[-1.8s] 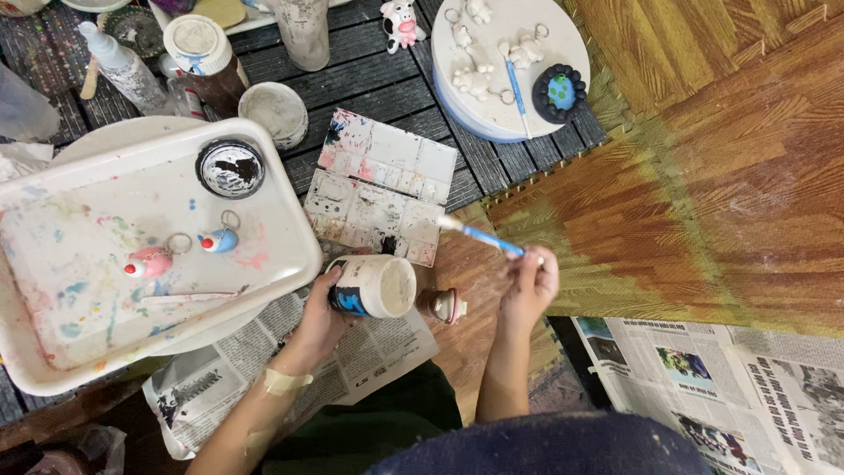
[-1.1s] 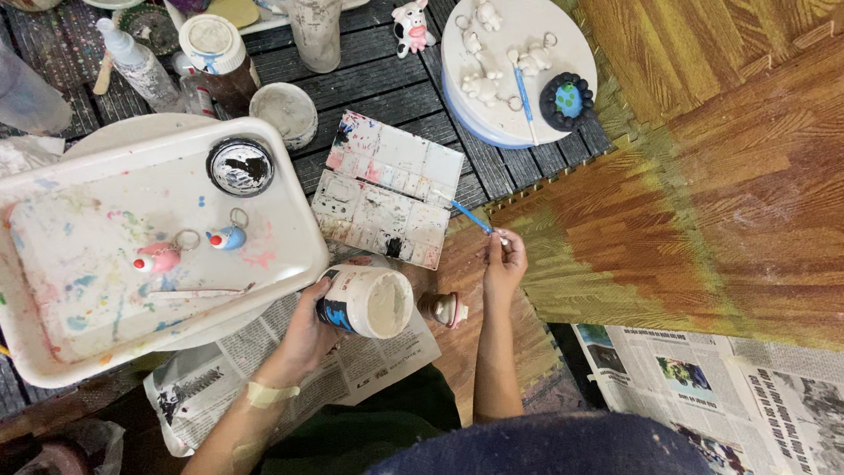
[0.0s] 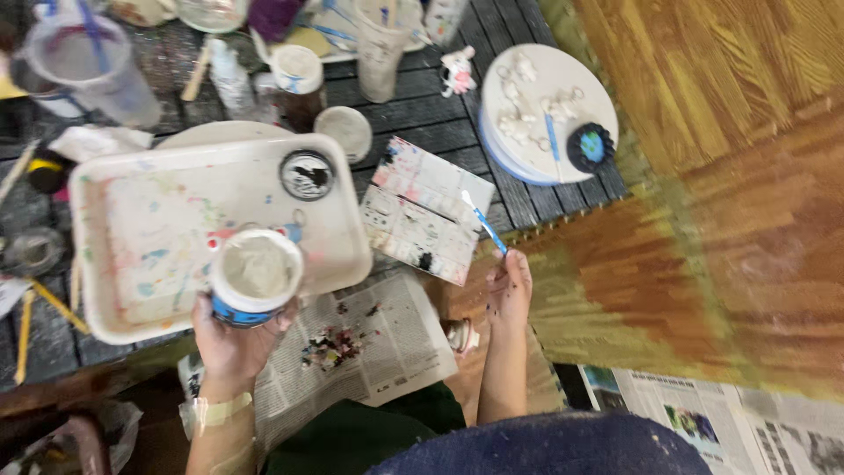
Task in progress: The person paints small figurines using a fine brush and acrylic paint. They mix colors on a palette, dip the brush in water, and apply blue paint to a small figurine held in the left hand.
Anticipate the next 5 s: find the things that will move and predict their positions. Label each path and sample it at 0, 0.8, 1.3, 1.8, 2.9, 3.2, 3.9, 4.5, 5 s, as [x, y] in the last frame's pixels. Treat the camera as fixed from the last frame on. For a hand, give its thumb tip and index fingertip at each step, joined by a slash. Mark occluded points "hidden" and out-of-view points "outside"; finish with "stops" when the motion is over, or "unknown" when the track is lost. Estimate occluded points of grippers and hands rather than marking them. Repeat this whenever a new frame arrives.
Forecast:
white paint jar: [255, 277] [83, 323] [84, 280] [112, 294] [86, 305] stops
black jar lid: [306, 174] [306, 174] [306, 174] [306, 174] [306, 174] [306, 174] [295, 172] [366, 247] [361, 248]
blue and white sculpting tool: [485, 224] [359, 246] [337, 243] [385, 246] [410, 219] [402, 220] [427, 217] [420, 206] [418, 209]
left hand: [195, 290]/[262, 252] [166, 333]/[32, 324] [154, 296]/[50, 279] [181, 299]/[63, 303] [126, 326]/[60, 338] [303, 262]/[298, 251] [294, 197]/[297, 194] [354, 294]/[349, 278] [137, 322]/[83, 331]
right hand: [513, 254]/[510, 254] [374, 265]/[363, 253] [371, 271]/[362, 253] [409, 270]/[405, 256] [418, 262]/[419, 244] [410, 256]/[402, 246] [428, 252]/[420, 260] [397, 251]/[386, 238] [367, 272]/[387, 249]

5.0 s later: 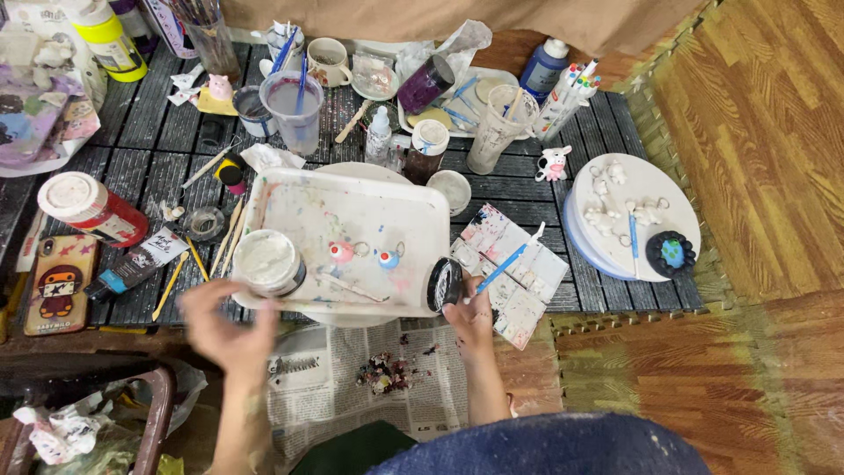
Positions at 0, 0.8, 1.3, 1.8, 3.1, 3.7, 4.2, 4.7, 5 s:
white paint jar: [269, 263] [355, 309] [400, 324] [410, 330] [421, 343] [406, 333] [192, 291] [206, 288] [217, 286]
black jar lid: [444, 285] [426, 302] [447, 325] [448, 332] [457, 342] [445, 327] [168, 272] [203, 276] [218, 279]
blue and white sculpting tool: [505, 264] [484, 262] [499, 288] [504, 296] [493, 296] [499, 291] [380, 259] [485, 279] [601, 338]
left hand: [271, 289]/[238, 283] [361, 346]/[340, 279] [404, 354]/[386, 285] [415, 353]/[404, 309] [424, 373]/[423, 318] [407, 361]/[391, 304] [214, 304]/[155, 289] [239, 305]/[175, 258] [265, 280]/[186, 231]
right hand: [445, 307]/[468, 292] [433, 327]/[454, 301] [435, 354]/[463, 320] [448, 361]/[476, 329] [466, 325]/[459, 312] [462, 323]/[443, 303] [397, 295]/[392, 315] [497, 319]/[505, 308] [629, 357]/[627, 358]

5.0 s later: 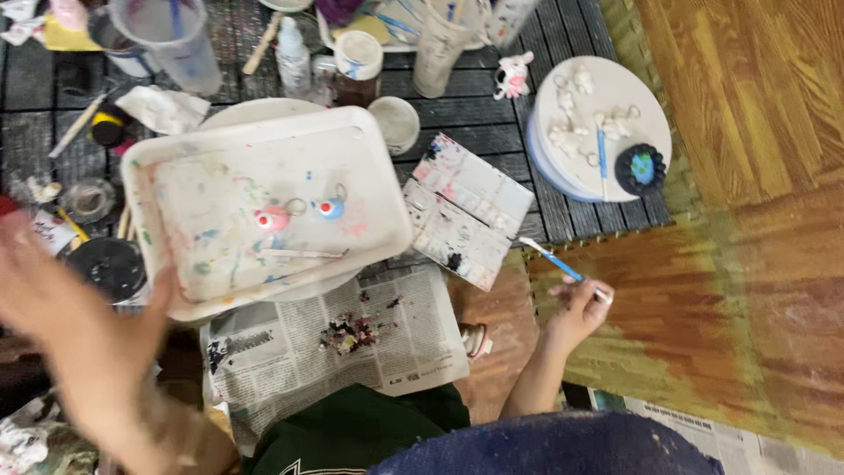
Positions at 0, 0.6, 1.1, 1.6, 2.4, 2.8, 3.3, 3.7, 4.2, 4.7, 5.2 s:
blue and white sculpting tool: [563, 267] [552, 247] [548, 243] [542, 242] [554, 245] [557, 249] [557, 249] [538, 236] [504, 208] stops
left hand: [171, 275]/[26, 240] [438, 305]/[447, 288] [433, 308]/[445, 275] [432, 309]/[443, 280] [431, 310]/[440, 282] [433, 309]/[441, 282] [426, 302]/[432, 277] [421, 303]/[423, 279] [421, 305]/[423, 283] stops
right hand: [591, 282]/[589, 282] [567, 254]/[571, 253] [563, 245]/[564, 247] [561, 240]/[561, 244] [585, 248]/[578, 249] [586, 257]/[579, 257] [588, 255]/[577, 257] [563, 238]/[556, 240] [523, 203]/[521, 207] stops

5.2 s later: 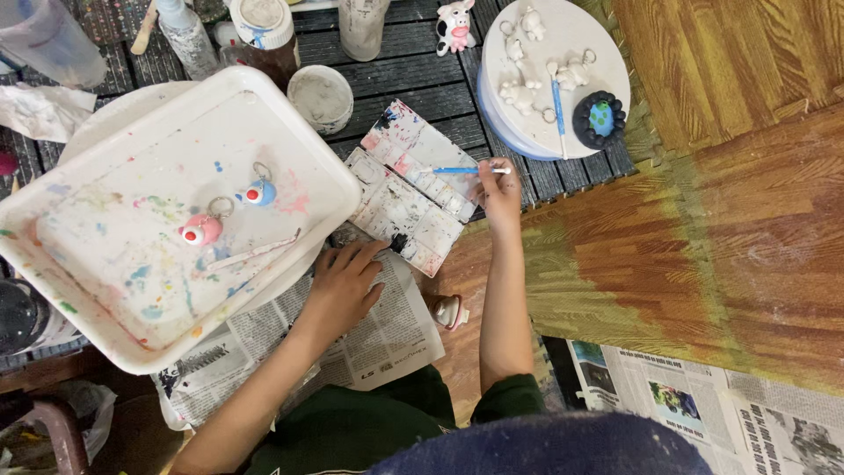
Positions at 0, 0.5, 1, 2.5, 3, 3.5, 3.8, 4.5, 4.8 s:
blue and white sculpting tool: [460, 170] [460, 171] [460, 169] [448, 193] [383, 247] [252, 274] [139, 294] outside outside
clear plastic water cup: [50, 40] [50, 40] [50, 40] [50, 40] [50, 40] [50, 40] [50, 40] [62, 28] outside
paint-stained white tray: [175, 218] [175, 218] [175, 218] [175, 218] [175, 218] [175, 218] [186, 235] [195, 227] [195, 227]
left hand: [379, 288]/[376, 267] [380, 287]/[376, 268] [379, 288]/[376, 268] [388, 285]/[391, 255] [372, 266]/[374, 253] [259, 288]/[265, 280] [142, 309]/[146, 295] outside/[3, 301] outside
right hand: [483, 162]/[481, 171] [483, 161]/[485, 167] [482, 158]/[484, 163] [480, 197]/[475, 207] [398, 254]/[383, 258] [329, 273]/[328, 279] [327, 226]/[326, 225] [18, 61]/outside [46, 18]/outside

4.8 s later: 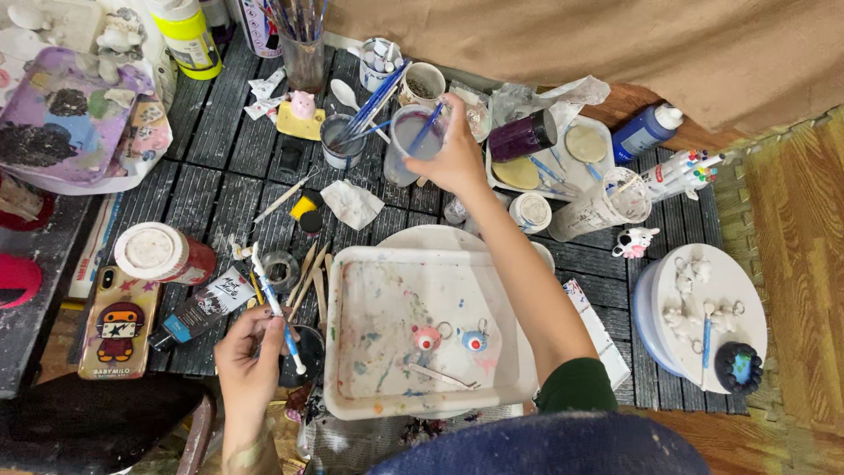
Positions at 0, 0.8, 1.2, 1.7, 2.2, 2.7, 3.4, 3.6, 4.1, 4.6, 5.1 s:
clear plastic water cup: [414, 141] [443, 169] [405, 163] [238, 131] [232, 114] stops
right hand: [407, 161]/[447, 94] [436, 190]/[472, 124] [398, 188]/[429, 115] [240, 163]/[253, 70] [236, 138]/[252, 59] [238, 132]/[275, 50] [373, 107]/[380, 113] [379, 90]/[379, 94] [384, 65]/[386, 63] [387, 65]/[395, 68] [426, 50]/[423, 54]

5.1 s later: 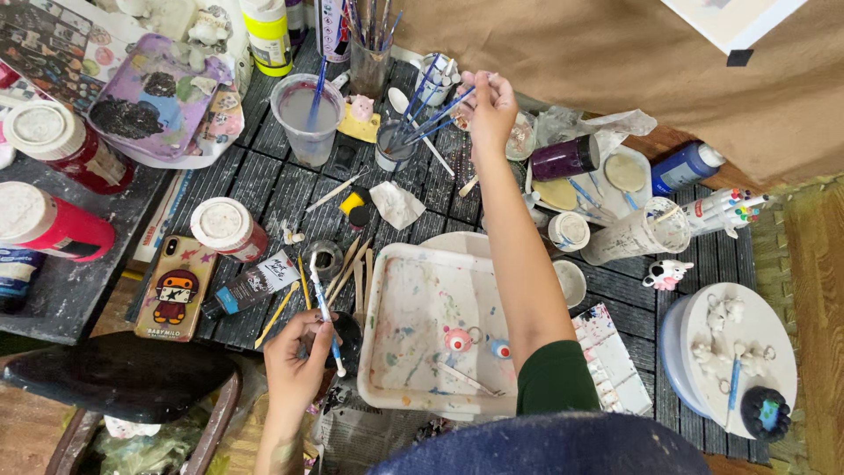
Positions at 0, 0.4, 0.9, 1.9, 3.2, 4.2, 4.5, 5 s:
blue and white sculpting tool: [327, 314] [327, 313] [327, 315] [325, 313] [327, 317] [357, 335] [406, 361] [450, 395]
fine blue paintbrush: [439, 115] [449, 108] [436, 122] [453, 104] [450, 121] [488, 151] [534, 268] [591, 375]
left hand: [328, 325]/[329, 319] [328, 323]/[331, 319] [328, 325]/[330, 319] [328, 324]/[329, 319] [328, 327]/[330, 321] [357, 347]/[358, 337] [405, 373]/[412, 364] [447, 406]/[453, 402]
right hand: [484, 75]/[480, 78] [495, 72]/[491, 76] [452, 87]/[456, 91] [472, 80]/[485, 82] [470, 107]/[469, 110] [523, 137]/[514, 143] [587, 258]/[571, 258] [644, 382]/[629, 371]

